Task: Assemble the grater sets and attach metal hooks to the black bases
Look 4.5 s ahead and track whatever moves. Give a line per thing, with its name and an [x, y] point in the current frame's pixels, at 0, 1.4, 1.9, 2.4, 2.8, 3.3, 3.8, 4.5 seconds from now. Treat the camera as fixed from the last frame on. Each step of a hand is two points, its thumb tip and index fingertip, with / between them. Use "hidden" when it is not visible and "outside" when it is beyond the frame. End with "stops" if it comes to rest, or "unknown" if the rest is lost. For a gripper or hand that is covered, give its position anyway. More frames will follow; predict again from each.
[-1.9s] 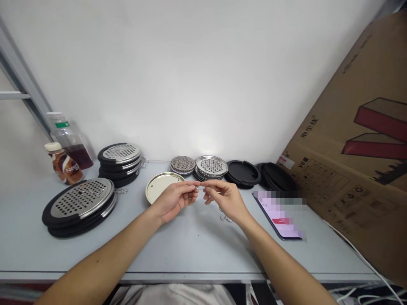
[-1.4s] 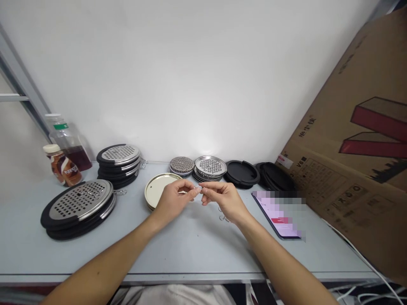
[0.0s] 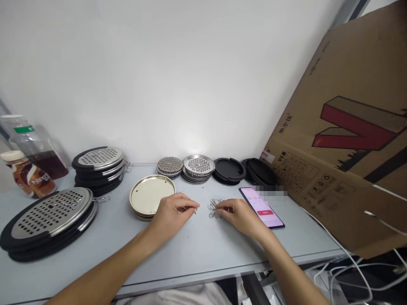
black round base: [46, 221] [46, 221] [95, 222] [151, 222] [196, 233] [184, 241] [182, 246] [182, 246]
perforated silver lid: [51, 213] [51, 213] [102, 215] [157, 216] [204, 227] [230, 173] [196, 176] [193, 189]
gold metal tray: hidden hidden hidden hidden hidden hidden [191, 178] [180, 173]
left hand: [194, 207]/[200, 206] [81, 191]/[71, 182] unknown
right hand: [219, 207]/[216, 211] [226, 208]/[226, 207] [223, 201]/[221, 202] [170, 220]/[178, 189] [214, 218]/[208, 212] [238, 164]/[237, 161] [200, 165]/[193, 168] [212, 169]/[192, 174]

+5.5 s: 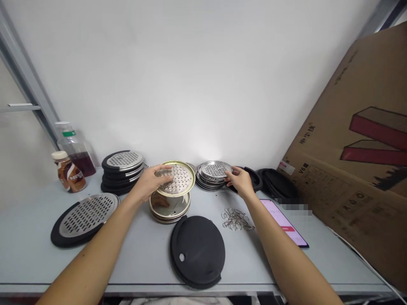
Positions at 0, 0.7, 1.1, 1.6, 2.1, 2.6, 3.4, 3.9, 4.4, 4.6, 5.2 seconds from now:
gold metal tray: [175, 179] [199, 191] [196, 206] [196, 213] [201, 195] [202, 195] [194, 195] [192, 194] [196, 196] [199, 192] [200, 189]
small perforated metal disc: [176, 179] [201, 190] [195, 205] [195, 211] [204, 194] [204, 194] [194, 195] [193, 194] [197, 197] [201, 192] [192, 180]
left hand: [178, 177]/[174, 168] [194, 185]/[191, 171] [187, 181]/[191, 176] [190, 186]/[194, 183] [203, 210]/[213, 184] [202, 207]/[207, 179] [188, 180]/[186, 175] [186, 177]/[185, 174] [195, 186]/[190, 169] [206, 208]/[209, 181] [199, 194]/[192, 170]
right hand: [223, 171]/[227, 165] [218, 175]/[210, 178] [208, 182]/[201, 177] [207, 185]/[198, 180] [219, 178]/[211, 170] [218, 177]/[210, 170] [210, 181]/[207, 173] [210, 184]/[204, 179] [212, 180]/[208, 190] [217, 179]/[209, 185] [216, 178]/[209, 180]

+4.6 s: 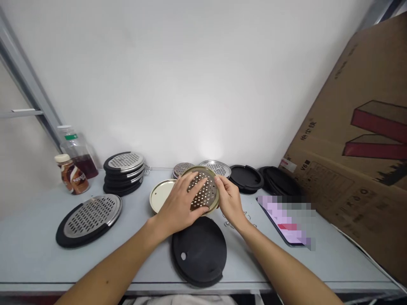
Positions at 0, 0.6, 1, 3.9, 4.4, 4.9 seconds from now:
gold metal tray: [200, 191] [200, 188] [182, 195] [168, 196] stops
small perforated metal disc: [200, 191] [191, 179] [158, 158] [185, 168] stops
black round base: [88, 221] [88, 221] [88, 221] [91, 220] [83, 221] [142, 205]
perforated silver lid: [92, 216] [92, 216] [92, 216] [97, 214] [89, 215] [147, 199]
left hand: [206, 207]/[209, 180] [199, 192]/[192, 170] [166, 161]/[155, 146] [82, 210]/[77, 212] [77, 209]/[68, 211] unknown
right hand: [216, 178]/[209, 184] [216, 177]/[210, 178] [196, 184]/[195, 190] unknown

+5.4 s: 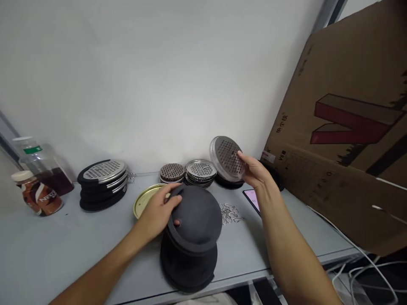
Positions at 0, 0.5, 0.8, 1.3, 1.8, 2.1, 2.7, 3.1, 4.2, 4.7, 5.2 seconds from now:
black round base: [194, 219] [202, 245] stops
perforated silver lid: [228, 158] [199, 175] [199, 178] [194, 187] [190, 192] [187, 193] [186, 191] [197, 184] [192, 187] [190, 190] [187, 189]
silver metal tray: hidden hidden [195, 178] [185, 188] [183, 192] [178, 194] [172, 194] [189, 181] [180, 189] [177, 193] [158, 181]
left hand: [181, 193]/[182, 183] [190, 208]/[190, 192] [198, 201]/[198, 168] [187, 202]/[188, 179] [179, 197]/[180, 177] [185, 204]/[184, 178] [183, 203]/[182, 179] [167, 192]/[163, 167] [193, 221]/[182, 172] [187, 211]/[184, 177] [147, 174]/[165, 168]
right hand: [233, 153]/[232, 153] [205, 165]/[204, 163] [203, 166]/[191, 168] [199, 172]/[186, 170] [195, 176]/[183, 172] [189, 183]/[188, 165] [188, 185]/[191, 165] [212, 161]/[195, 162] [194, 174]/[184, 166] [191, 191]/[189, 163] [197, 177]/[185, 172]

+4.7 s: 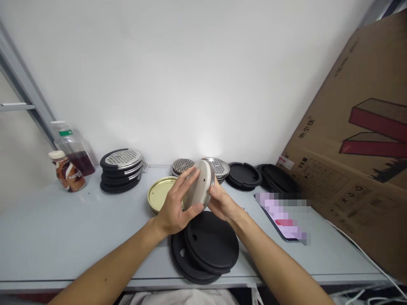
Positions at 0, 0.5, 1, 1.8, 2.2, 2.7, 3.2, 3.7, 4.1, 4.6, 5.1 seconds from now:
perforated silver lid: [205, 186] [201, 185] [217, 170] [216, 166] stops
silver metal tray: [198, 186] [179, 172] [168, 177] [172, 195] [173, 194] [170, 195] stops
small perforated metal disc: hidden [184, 176] [171, 180] [173, 196] [172, 195] [173, 195] [173, 195] [172, 195] [179, 171] [187, 165] [185, 164]
left hand: [203, 205]/[201, 172] [166, 165]/[182, 162] [167, 172]/[162, 161] [180, 200]/[180, 182] [180, 196]/[179, 180] [176, 191]/[180, 180] [173, 191]/[170, 191] [171, 191]/[170, 196] [178, 170]/[176, 173] [191, 159]/[188, 158] [110, 159]/[104, 160]
right hand: [209, 186]/[205, 159] [215, 173]/[201, 168] [241, 157]/[219, 155] [220, 164]/[233, 155] [220, 170]/[227, 164] [198, 186]/[196, 178] [195, 190]/[193, 183] [196, 190]/[194, 183] [203, 182]/[201, 176] [207, 186]/[205, 183] [201, 193]/[199, 191]

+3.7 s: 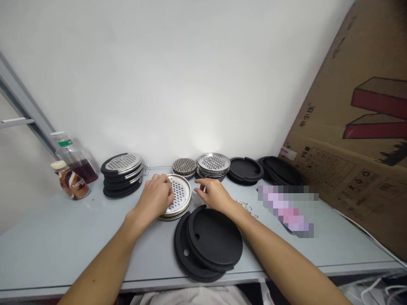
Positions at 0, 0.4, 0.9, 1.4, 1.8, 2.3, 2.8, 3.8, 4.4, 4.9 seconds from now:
small perforated metal disc: [173, 196] [178, 172] [187, 164] [183, 164] stops
black round base: [120, 164] [120, 164] [120, 164] [120, 167] [117, 170] [180, 173] [183, 180] [220, 222] [215, 225] [215, 225]
perforated silver lid: [123, 162] [123, 162] [123, 162] [124, 164] [120, 166] [186, 171] [191, 177] [246, 158] [207, 177] [205, 182]
silver metal tray: hidden hidden hidden hidden hidden hidden hidden [251, 157] [200, 177] [197, 183]
left hand: [171, 192]/[171, 197] [177, 171]/[176, 173] [190, 158]/[187, 157] [110, 165]/[104, 167] [99, 168]/[95, 169] [163, 176]/[158, 164] [164, 175]/[165, 175] [209, 202]/[211, 195] [209, 197]/[202, 165] [206, 209]/[204, 177]
right hand: [196, 189]/[194, 182] [202, 181]/[200, 174] [207, 184]/[205, 182] [202, 191]/[200, 190] [198, 188]/[197, 188] [203, 170]/[202, 161] [199, 175]/[201, 169] [241, 155]/[238, 153] [210, 165]/[207, 165] [213, 175]/[204, 156]

